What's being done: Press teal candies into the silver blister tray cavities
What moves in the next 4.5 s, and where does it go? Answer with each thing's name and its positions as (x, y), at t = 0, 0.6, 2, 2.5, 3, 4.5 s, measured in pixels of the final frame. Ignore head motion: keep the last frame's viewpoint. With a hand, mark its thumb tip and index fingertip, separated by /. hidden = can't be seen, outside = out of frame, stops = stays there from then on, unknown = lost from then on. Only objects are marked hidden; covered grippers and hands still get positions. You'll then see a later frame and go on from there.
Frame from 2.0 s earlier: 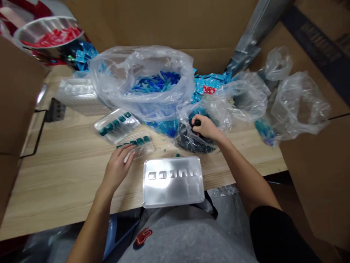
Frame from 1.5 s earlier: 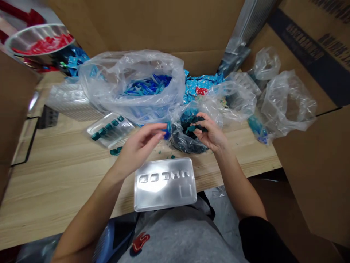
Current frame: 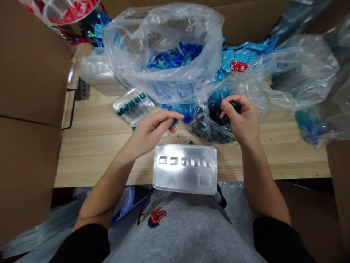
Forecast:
handful of teal candies: (234, 109) (196, 122) (212, 138) (212, 136) (207, 155) (222, 152)
teal candy: (174, 122) (181, 125) (156, 157) (163, 161) stops
teal candy: hidden hidden hidden hidden (192, 149) (173, 161)
left hand: (171, 122)/(181, 118) (185, 133)/(187, 101) (158, 160)/(161, 151) (164, 166)/(166, 157) (188, 156)/(196, 141) (171, 166)/(174, 161)
right hand: (221, 102)/(221, 104) (182, 123)/(181, 126) (199, 130)/(198, 126) (202, 131)/(196, 118) (192, 154)/(184, 142) (206, 144)/(203, 140)

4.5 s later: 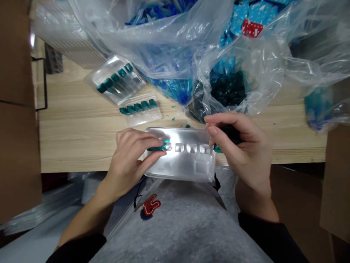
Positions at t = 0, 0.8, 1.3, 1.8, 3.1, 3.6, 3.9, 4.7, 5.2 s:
handful of teal candies: (227, 136) (226, 136) (222, 126) (205, 130) (210, 152) (204, 149) (199, 146) (218, 156) hidden
teal candy: hidden hidden hidden (197, 129) (185, 147) (178, 148) hidden hidden (179, 150)
teal candy: hidden hidden hidden hidden hidden hidden (188, 142) (191, 143) (195, 152)
left hand: (164, 152)/(167, 146) (164, 150)/(171, 145) (163, 151)/(170, 151) (192, 137)/(209, 128) (158, 132)/(158, 115) (154, 137)/(162, 132) (180, 146)/(189, 137) (184, 148)/(191, 145) (153, 136)/(161, 121)
right hand: (207, 127)/(203, 120) (206, 127)/(201, 121) (215, 114)/(203, 106) (197, 129)/(186, 109) (185, 153)/(183, 142) (175, 154)/(174, 141) (180, 153)/(173, 101) (191, 158)/(182, 140) (200, 157)/(192, 151)

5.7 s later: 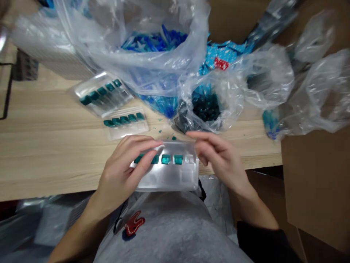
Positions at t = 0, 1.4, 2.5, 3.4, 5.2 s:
teal candy: hidden (190, 154) (187, 145) (188, 142) (188, 141)
left hand: (156, 151)/(168, 143) (184, 159)/(184, 149) (156, 120)/(162, 127) (160, 123)/(167, 122) (183, 135)/(187, 140)
right hand: (194, 144)/(179, 139) (194, 156)/(183, 139) (191, 142)/(189, 141) (184, 153)/(183, 145) (189, 157)/(182, 143)

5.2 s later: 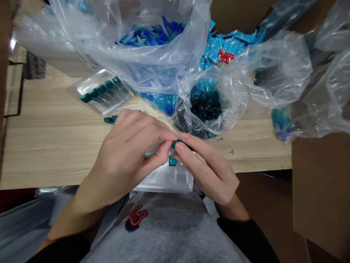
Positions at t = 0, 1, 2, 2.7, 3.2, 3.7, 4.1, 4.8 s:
clear blister tray: (165, 172) (165, 172) (165, 172) (165, 172) (165, 172) (165, 172) (155, 168) (92, 95)
teal candy: hidden hidden hidden (135, 158) (135, 158) (135, 158) (127, 159) (75, 98)
teal candy: (148, 159) (148, 159) (148, 159) (148, 159) (148, 159) (148, 159) (141, 159) (82, 93)
teal candy: (160, 160) (160, 160) (160, 160) (160, 160) (160, 160) (160, 160) (154, 160) (90, 88)
teal candy: (172, 161) (172, 161) (172, 161) (172, 161) (172, 161) (172, 161) (169, 162) (99, 84)
teal candy: (178, 145) (196, 150) (181, 157) (182, 166) (182, 162) (184, 161) (182, 162) hidden
left hand: (172, 138)/(177, 144) (184, 153)/(195, 151) (183, 161)/(181, 160) (185, 170)/(180, 166) (156, 188)/(150, 193) (154, 183)/(151, 193) (144, 197)/(145, 206) (75, 119)/(86, 115)
right hand: (180, 161)/(169, 147) (202, 155)/(200, 140) (185, 163)/(183, 152) (184, 173)/(181, 159) (190, 169)/(175, 159) (178, 149)/(175, 156) (183, 124)/(179, 127) (185, 113)/(181, 112)

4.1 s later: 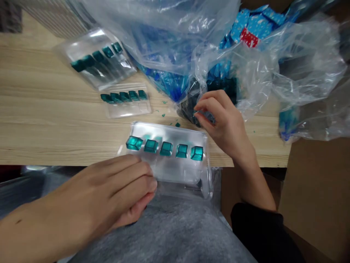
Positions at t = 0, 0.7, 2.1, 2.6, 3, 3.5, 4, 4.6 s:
clear blister tray: (165, 157) (89, 58) (128, 96) (122, 94) stops
teal candy: (134, 143) (68, 60) (113, 92) (102, 93) stops
teal candy: (151, 145) (78, 54) (122, 90) (113, 91) stops
teal candy: (166, 148) (87, 49) (133, 87) hidden hidden hidden (123, 90) (123, 90)
teal candy: (182, 151) (98, 44) (142, 86) hidden hidden hidden hidden (131, 87)
teal candy: (197, 153) hidden hidden hidden hidden hidden hidden (141, 85)
clump of teal candies: hidden hidden (218, 90) (242, 95) (239, 94) (227, 83) (230, 97) (200, 137)
left hand: (154, 189)/(152, 197) (65, 87)/(79, 84) (109, 102)/(110, 104) (215, 77)/(230, 59) (223, 79)/(241, 63) (221, 65)/(232, 50) (244, 88)/(239, 63) (178, 114)/(194, 85)
right hand: (197, 111)/(192, 114) (201, 98)/(196, 97) (213, 98)/(211, 90) (236, 82)/(243, 74) (245, 76)/(240, 70) (219, 88)/(224, 74) (258, 40)/(225, 81) (196, 117)/(192, 106)

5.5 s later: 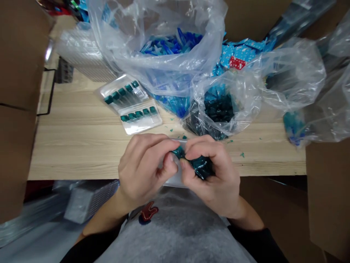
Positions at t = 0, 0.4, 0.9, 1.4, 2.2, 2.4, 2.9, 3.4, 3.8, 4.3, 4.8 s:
clump of teal candies: (201, 166) (206, 167) (207, 170) (216, 168) (194, 183) (193, 185) (192, 183) (192, 177) (209, 162) (210, 154) (194, 159)
teal candy: (178, 152) (179, 154) (179, 154) (162, 148) (171, 173) (171, 175) (173, 178) (162, 165) (150, 151) (152, 152) (151, 154)
left hand: (171, 150)/(187, 143) (172, 152)/(183, 143) (169, 151)/(180, 145) (153, 138)/(158, 135) (176, 176)/(167, 173) (174, 179)/(170, 177) (175, 183)/(169, 182) (160, 168)/(155, 164) (147, 158)/(152, 151) (148, 162)/(159, 159) unknown
right hand: (181, 160)/(187, 167) (184, 166)/(197, 169) (190, 172)/(201, 179) (197, 166)/(204, 163) (178, 178)/(171, 173) (180, 180)/(171, 174) (182, 179)/(177, 181) (182, 174)/(174, 172) (196, 158)/(191, 152) (201, 154)/(198, 143) (181, 163)/(183, 157)

